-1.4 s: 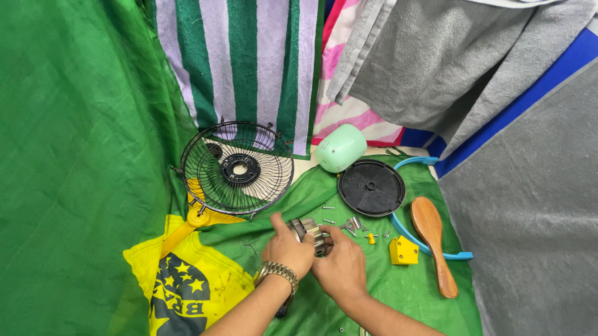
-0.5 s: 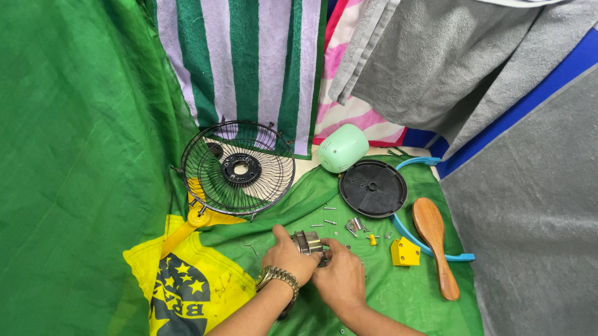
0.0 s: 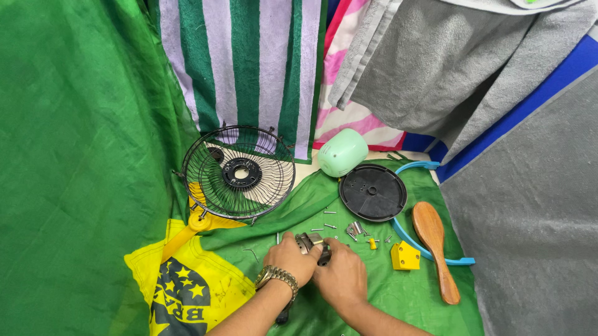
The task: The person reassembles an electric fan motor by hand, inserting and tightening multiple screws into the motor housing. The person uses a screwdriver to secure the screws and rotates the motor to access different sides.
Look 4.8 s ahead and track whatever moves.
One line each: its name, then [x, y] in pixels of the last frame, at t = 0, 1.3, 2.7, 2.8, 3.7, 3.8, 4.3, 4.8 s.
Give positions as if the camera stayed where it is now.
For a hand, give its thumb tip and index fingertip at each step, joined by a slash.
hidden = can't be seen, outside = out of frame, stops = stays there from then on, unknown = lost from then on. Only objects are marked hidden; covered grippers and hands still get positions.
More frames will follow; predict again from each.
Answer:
metal fan motor: [312, 248] [309, 242] [299, 242] [298, 243] [294, 238] [292, 236] stops
left hand: [319, 250]/[293, 246] [313, 245]/[295, 235] [293, 232]/[281, 230] [287, 232]/[275, 229] [302, 255]/[281, 228] [298, 251]/[278, 226] [296, 249]/[272, 222] [296, 248]/[271, 222]
right hand: [313, 256]/[327, 241] [323, 256]/[324, 236] [351, 232]/[348, 227] [357, 236]/[355, 230] [319, 253]/[314, 227] [335, 244]/[333, 230] [339, 235]/[339, 232] [344, 234]/[345, 229]

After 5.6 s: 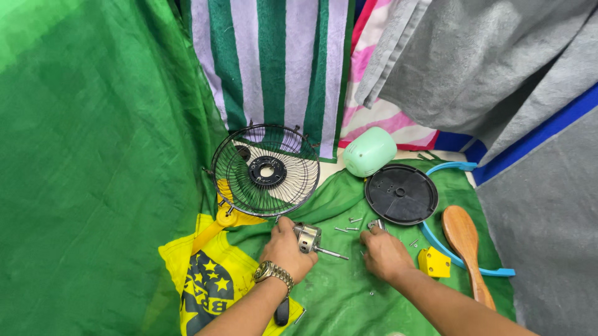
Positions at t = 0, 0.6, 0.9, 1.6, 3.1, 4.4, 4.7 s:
metal fan motor: [307, 238] [321, 241] [322, 240] [319, 246] [316, 247] [318, 245] [320, 244]
silver screw: hidden [335, 232] [332, 229] [324, 233] hidden [323, 231] [325, 231]
left hand: [313, 255]/[290, 226] [326, 259]/[306, 228] [328, 257]/[306, 226] [324, 264]/[308, 230] [319, 257]/[306, 230] [326, 264]/[308, 229] [326, 265]/[308, 230]
right hand: [370, 253]/[365, 244] [343, 238]/[345, 233] [338, 239]/[339, 235] [331, 239]/[332, 234] [326, 243]/[329, 240] [324, 237]/[331, 235] [333, 236]/[333, 232]

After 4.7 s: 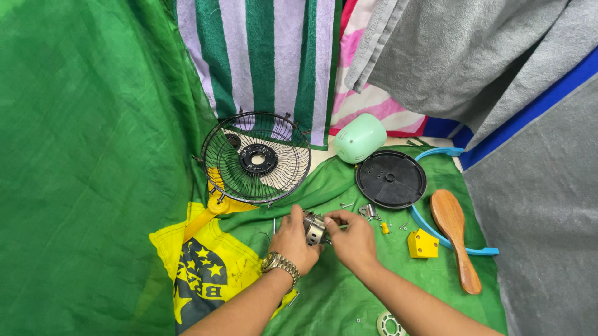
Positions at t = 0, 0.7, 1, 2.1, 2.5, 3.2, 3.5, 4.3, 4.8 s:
right hand: [327, 222]/[327, 218] [322, 231]/[323, 225] [324, 237]/[324, 228] [323, 230]/[325, 224] [321, 228]/[326, 227] [323, 233]/[329, 230] [320, 232]/[322, 231] [324, 235]/[321, 221] [323, 225]/[325, 220]

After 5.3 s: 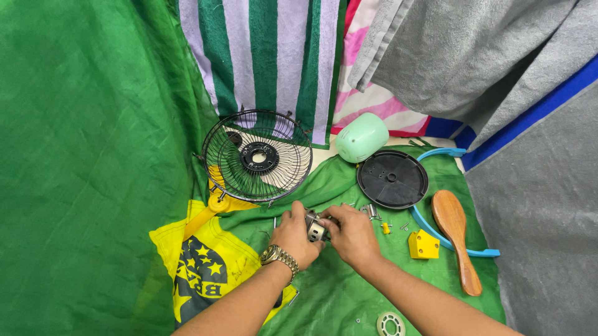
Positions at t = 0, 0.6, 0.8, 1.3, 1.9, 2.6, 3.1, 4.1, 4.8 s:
left hand: [321, 246]/[302, 214] [319, 249]/[303, 213] [320, 245]/[303, 211] [320, 249]/[307, 212] [319, 249]/[304, 214] [319, 245]/[302, 211] [319, 248]/[303, 212] [308, 248]/[326, 225] [309, 248]/[319, 227]
right hand: [323, 223]/[324, 217] [324, 224]/[324, 218] [324, 223]/[324, 217] [326, 226]/[328, 222] [324, 224]/[326, 222] [324, 226]/[326, 220] [322, 225]/[326, 221] [318, 258]/[332, 217] [383, 233]/[383, 218]

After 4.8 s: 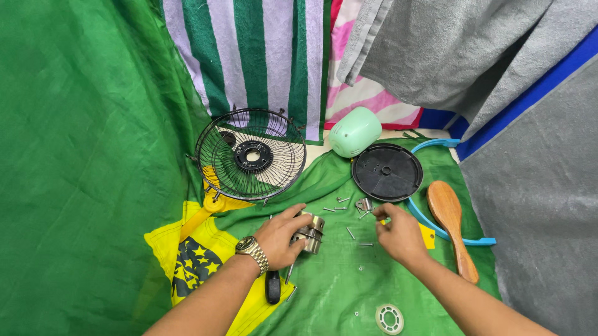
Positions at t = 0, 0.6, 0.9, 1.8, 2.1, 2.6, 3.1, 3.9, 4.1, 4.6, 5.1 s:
metal fan motor: [309, 233] [313, 231] [308, 230] [296, 218] [298, 222] [299, 227] [302, 229] [304, 229] [302, 228] [295, 227] [294, 229]
black-handled screwdriver: [273, 280] [273, 280] [273, 280] [272, 272] [305, 260] [377, 213] [381, 214] [379, 222] [387, 205] [366, 205] [355, 210]
left hand: [302, 244]/[311, 223] [309, 246]/[322, 227] [303, 241]/[312, 223] [287, 218]/[293, 205] [290, 221]/[298, 210] [292, 226]/[300, 216] [294, 232]/[304, 223] [297, 231]/[306, 220] [294, 230]/[304, 220] [286, 229]/[294, 218] [286, 230]/[294, 220]
right hand: [376, 226]/[376, 212] [361, 255]/[361, 241] [340, 260]/[340, 249] [284, 318]/[268, 283] [328, 290]/[321, 276] [419, 191]/[402, 196] [420, 193]/[408, 208] [396, 236]/[401, 228] [409, 211]/[408, 207] [401, 191]/[397, 199] [387, 193]/[382, 201]

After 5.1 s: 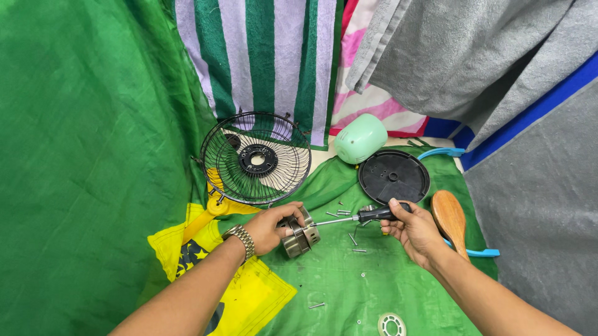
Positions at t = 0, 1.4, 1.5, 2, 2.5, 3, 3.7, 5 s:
metal fan motor: [299, 233] [297, 229] [297, 225] [298, 224] [287, 228] [298, 222] [292, 221] [298, 221]
black-handled screwdriver: [362, 217] [331, 270] [334, 271] [337, 280] [338, 285] [346, 284] [360, 276] [350, 277]
left hand: [291, 234]/[300, 224] [291, 225]/[289, 210] [289, 220]/[284, 211] [287, 223]/[285, 217] [276, 227]/[272, 221] [296, 227]/[287, 211] [294, 222]/[282, 214] [295, 222]/[289, 210]
right hand: [394, 200]/[389, 208] [317, 229]/[308, 219] [317, 230]/[307, 217] [317, 236]/[308, 219] [307, 240]/[298, 221] [317, 243]/[306, 218] [318, 242]/[302, 213] [312, 232]/[305, 216]

